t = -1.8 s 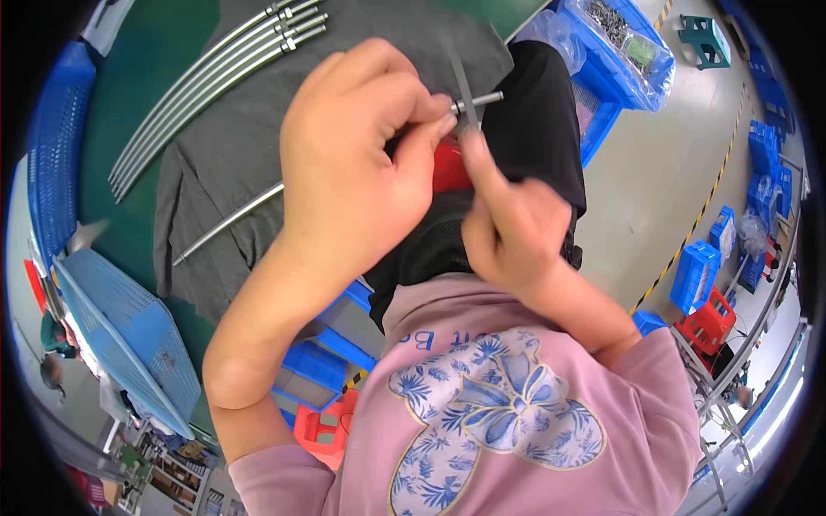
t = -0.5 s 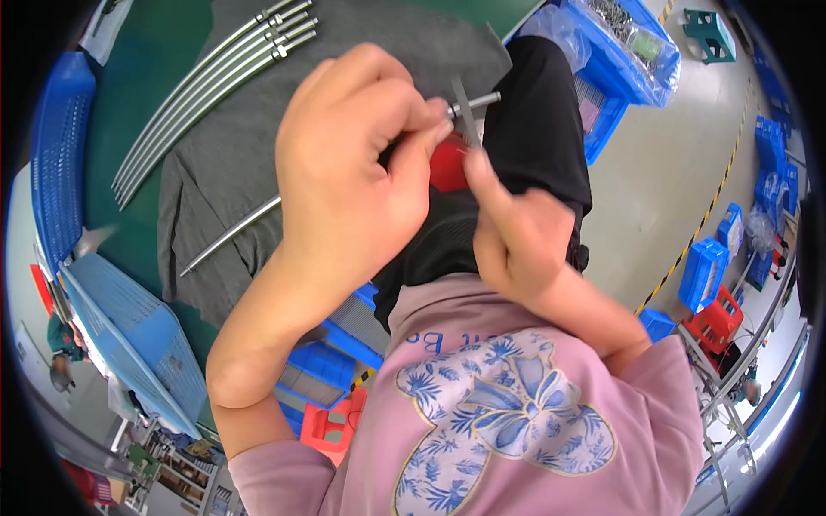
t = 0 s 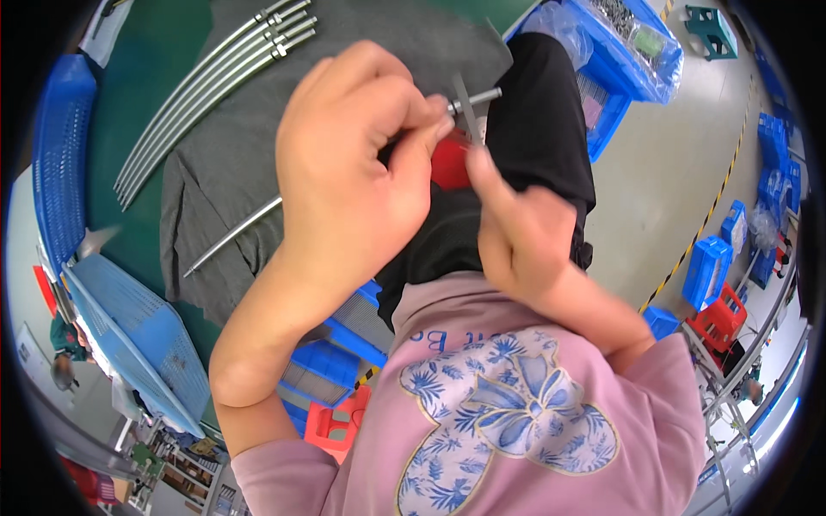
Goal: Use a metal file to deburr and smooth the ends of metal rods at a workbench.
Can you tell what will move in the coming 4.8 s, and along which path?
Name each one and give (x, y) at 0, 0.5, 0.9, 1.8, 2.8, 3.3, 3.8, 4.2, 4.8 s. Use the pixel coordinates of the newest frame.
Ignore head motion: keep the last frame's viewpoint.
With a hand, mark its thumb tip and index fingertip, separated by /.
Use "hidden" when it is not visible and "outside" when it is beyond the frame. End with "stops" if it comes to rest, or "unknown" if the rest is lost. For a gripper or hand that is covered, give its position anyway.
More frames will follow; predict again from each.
flat metal file: (471, 123) (468, 114) (475, 140) (493, 187) (502, 165) (482, 159) (473, 145) (477, 135) (474, 103)
right hand: (486, 197)/(462, 142) (485, 193)/(461, 138) (485, 199)/(463, 146) (506, 244)/(490, 207) (515, 228)/(504, 184) (502, 225)/(485, 179) (493, 215)/(470, 165) (496, 207)/(465, 148) (503, 185)/(466, 130)

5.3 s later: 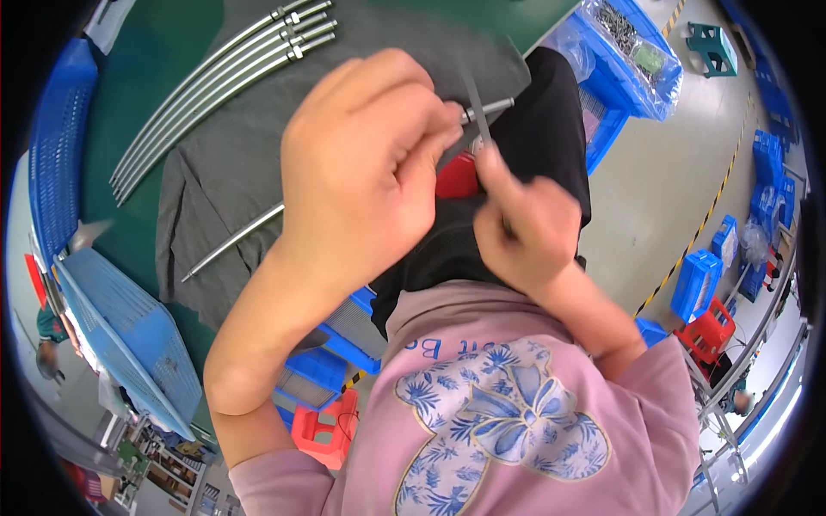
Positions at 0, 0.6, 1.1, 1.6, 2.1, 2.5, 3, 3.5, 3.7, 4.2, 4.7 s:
flat metal file: (481, 121) (474, 102) (472, 105) (465, 98) (462, 97) (478, 172) (477, 201) (490, 196) (565, 85) (601, 57) (603, 86)
steel rod with collar: (279, 209) (276, 205) (276, 210) (275, 212) (275, 215) (274, 216) (263, 221) (269, 221) (274, 218) (294, 223) (166, 48)
left hand: (432, 123)/(436, 121) (430, 123)/(430, 118) (426, 122)/(428, 116) (422, 120)/(417, 118) (425, 125)/(422, 128) (429, 125)/(427, 120) (424, 132)/(424, 118) (422, 138)/(427, 124) (429, 138)/(432, 127) (458, 152)/(453, 146) outside
right hand: (499, 199)/(471, 144) (492, 191)/(463, 133) (486, 186)/(455, 136) (481, 183)/(453, 127) (479, 182)/(451, 122) (495, 228)/(477, 193) (499, 246)/(485, 219) (504, 239)/(496, 210) (516, 165)/(550, 110) (579, 110)/(597, 69) (586, 141)/(604, 105)

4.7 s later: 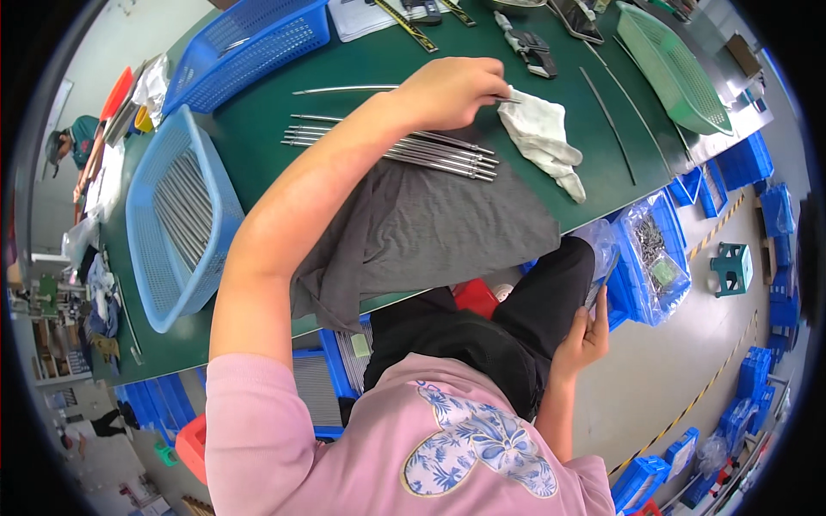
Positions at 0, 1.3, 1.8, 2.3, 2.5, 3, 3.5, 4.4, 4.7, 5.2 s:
flat metal file: (608, 272) (598, 261) (548, 268) (530, 267) (526, 268) (530, 243) (528, 258) (521, 260) (526, 237) (524, 214)
steel rod with collar: (398, 157) (346, 105) (403, 231) (419, 229) (419, 229) (424, 231) stops
left hand: (492, 101)/(506, 96) (497, 96)/(498, 82) (475, 257)/(490, 245) (504, 247)/(507, 242) (501, 249)/(508, 241) (499, 246)/(513, 240) (501, 246)/(509, 240) (496, 242)/(505, 238) (497, 245)/(506, 241) (495, 249)/(500, 243)
right hand: (581, 308)/(603, 286) (581, 298)/(598, 273) (534, 315)/(547, 283) (518, 314)/(528, 281) (515, 318)/(523, 284) (518, 307)/(525, 265) (518, 313)/(521, 270) (507, 312)/(514, 271) (513, 297)/(519, 257) (515, 278)/(518, 237)

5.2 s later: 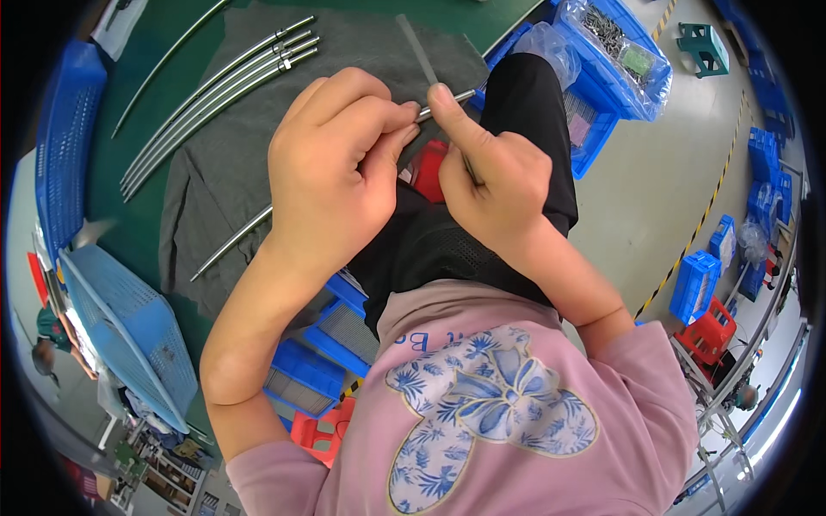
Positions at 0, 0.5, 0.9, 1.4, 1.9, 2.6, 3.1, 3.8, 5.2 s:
flat metal file: (425, 64) (439, 95) (436, 89) (422, 58) (420, 59) (470, 185) (467, 188) (471, 181) (484, 157)
steel rod with collar: (268, 210) (268, 213) (270, 209) (267, 214) (269, 210) (262, 214) (261, 215) (258, 214) (313, 191)
left hand: (407, 133)/(405, 125) (405, 136)/(403, 128) (404, 132)/(399, 125) (402, 135)/(397, 129) (401, 126)/(398, 122) (395, 128)/(398, 115) (393, 136)/(398, 121) (390, 138)/(405, 112) (437, 134)/(429, 125)
right hand: (462, 147)/(430, 100) (463, 166)/(438, 119) (459, 164)/(433, 113) (454, 145)/(423, 93) (460, 140)/(425, 94) (495, 236)/(478, 204) (493, 237)/(476, 204) (492, 227)/(480, 197) (495, 199)/(489, 172)

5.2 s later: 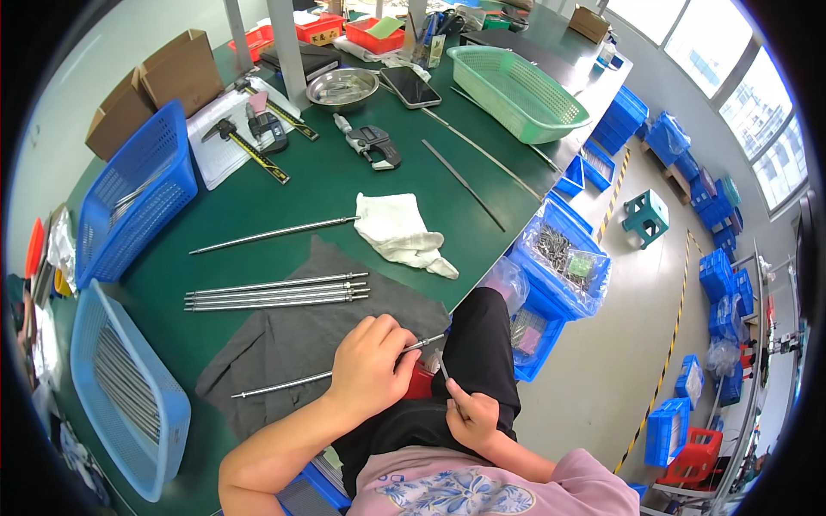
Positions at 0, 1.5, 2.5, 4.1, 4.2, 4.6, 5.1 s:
flat metal file: (444, 370) (434, 367) (433, 357) (430, 362) (419, 326) (425, 351) (419, 329)
steel rod with collar: (327, 375) (313, 371) (317, 376) (316, 380) stops
right hand: (451, 400)/(446, 380) (440, 405)/(434, 380) (440, 392)/(426, 370) (446, 395)/(427, 364) (441, 383)/(421, 354) (430, 379)/(417, 357) (428, 372)/(414, 350)

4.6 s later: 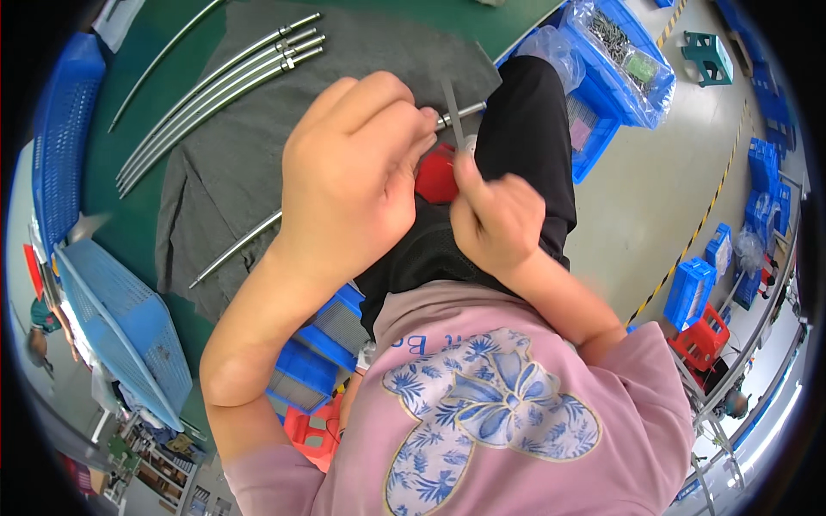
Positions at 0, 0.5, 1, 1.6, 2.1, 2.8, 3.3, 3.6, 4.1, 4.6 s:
flat metal file: (458, 132) (447, 97) (437, 69) (446, 118) (432, 90) (481, 182) (466, 191) (487, 183) (513, 131) (546, 61)
steel rod with collar: (277, 214) (273, 219) (272, 222) (273, 226) (268, 229) (259, 232) (257, 235) (257, 233) (262, 231) (270, 230)
left hand: (417, 125)/(415, 125) (415, 141)/(418, 132) (413, 141)/(419, 129) (414, 138)/(416, 133) (412, 142)/(413, 137) (402, 139)/(408, 121) (402, 152)/(412, 128) (397, 157)/(412, 131) (406, 152)/(421, 130) (417, 146)/(424, 134)
right hand: (468, 174)/(448, 143) (465, 165)/(442, 131) (463, 159)/(441, 117) (467, 163)/(442, 128) (456, 157)/(429, 122) (497, 218)/(485, 197) (487, 233)/(473, 208) (495, 229)/(490, 197) (501, 152)/(467, 102) (476, 116)/(491, 101)

